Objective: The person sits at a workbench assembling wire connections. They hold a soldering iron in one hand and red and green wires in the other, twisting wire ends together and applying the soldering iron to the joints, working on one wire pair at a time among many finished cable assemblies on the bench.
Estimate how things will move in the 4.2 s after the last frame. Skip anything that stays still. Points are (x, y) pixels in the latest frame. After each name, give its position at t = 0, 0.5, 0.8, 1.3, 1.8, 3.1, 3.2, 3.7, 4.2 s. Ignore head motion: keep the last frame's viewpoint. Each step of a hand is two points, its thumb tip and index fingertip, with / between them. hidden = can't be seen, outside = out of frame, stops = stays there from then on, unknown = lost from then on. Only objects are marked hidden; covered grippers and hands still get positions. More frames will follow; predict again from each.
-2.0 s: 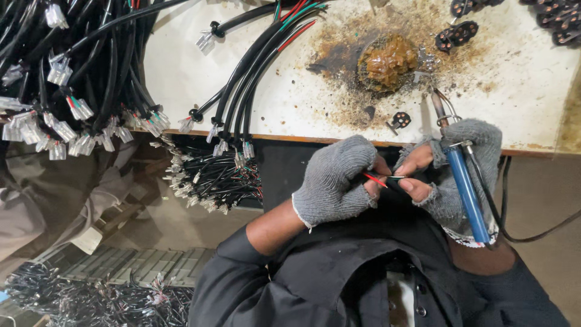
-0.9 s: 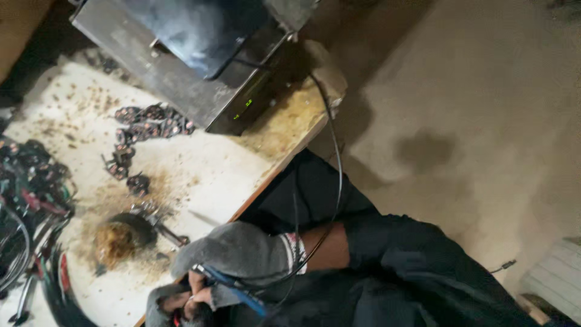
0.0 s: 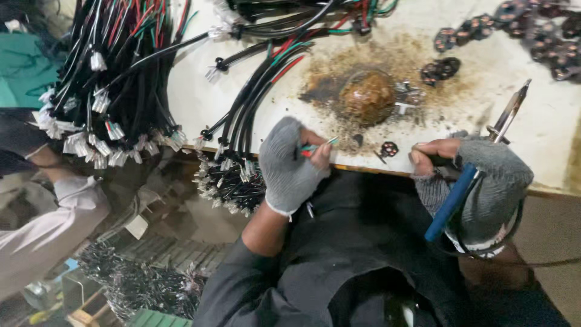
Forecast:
blue-handled soldering iron: (472, 168) (458, 185) (442, 183) (451, 187) (446, 229) (442, 238) (438, 235) (438, 230) (446, 212)
black cable with red and green wires: (302, 151) (322, 117) (320, 119) (358, 181) (366, 180) (371, 178) (371, 178) (371, 176) (371, 172)
left hand: (328, 145)/(318, 149) (351, 114)/(341, 114) (353, 115)/(343, 114) (367, 195)/(363, 171) (372, 189)/(366, 172) (381, 191)/(372, 172) (381, 192)/(373, 171) (379, 186)/(372, 167) (380, 185)/(373, 163)
right hand: (422, 162)/(424, 151) (422, 175)/(438, 179) (410, 173)/(417, 173) (404, 185)/(417, 175) (421, 221)/(434, 203) (422, 223)/(420, 212) (422, 225)/(418, 213) (418, 222)/(416, 210) (418, 206)/(423, 196)

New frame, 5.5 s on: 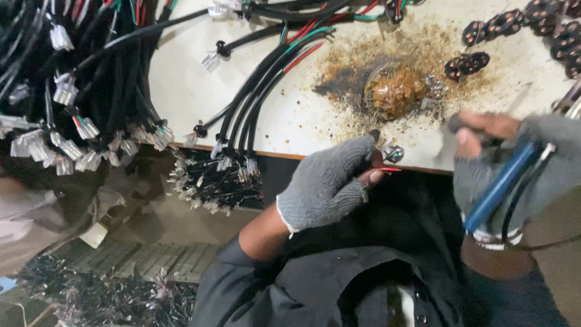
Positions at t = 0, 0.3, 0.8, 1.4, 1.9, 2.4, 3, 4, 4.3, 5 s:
blue-handled soldering iron: (525, 153) (465, 174) (465, 181) (486, 193) (490, 162) (483, 158) (465, 174) (432, 168) (431, 168) (436, 210)
black cable with red and green wires: (370, 167) (379, 171) (377, 174) (355, 171) (337, 97) (337, 95) (357, 183) (374, 155) stops
small round black socket connector: (393, 153) (402, 149) (396, 150) (369, 134) (345, 53) (346, 53) (392, 156) (386, 148) stops
left hand: (379, 177)/(374, 159) (389, 179)/(381, 170) (378, 186)/(378, 173) (373, 172)/(360, 170) (361, 100)/(350, 94) (362, 97)/(351, 94) (378, 206)/(367, 194) (380, 162)/(371, 155) (378, 162)/(371, 149) (381, 165)/(373, 155)
right hand: (472, 135)/(474, 123) (399, 184)/(407, 164) (406, 187)/(411, 176) (415, 179)/(434, 169) (433, 151)/(463, 146) (426, 145)/(477, 142) (401, 174)/(414, 149) (394, 163)/(396, 144) (392, 161)/(395, 141) (413, 200)/(415, 185)

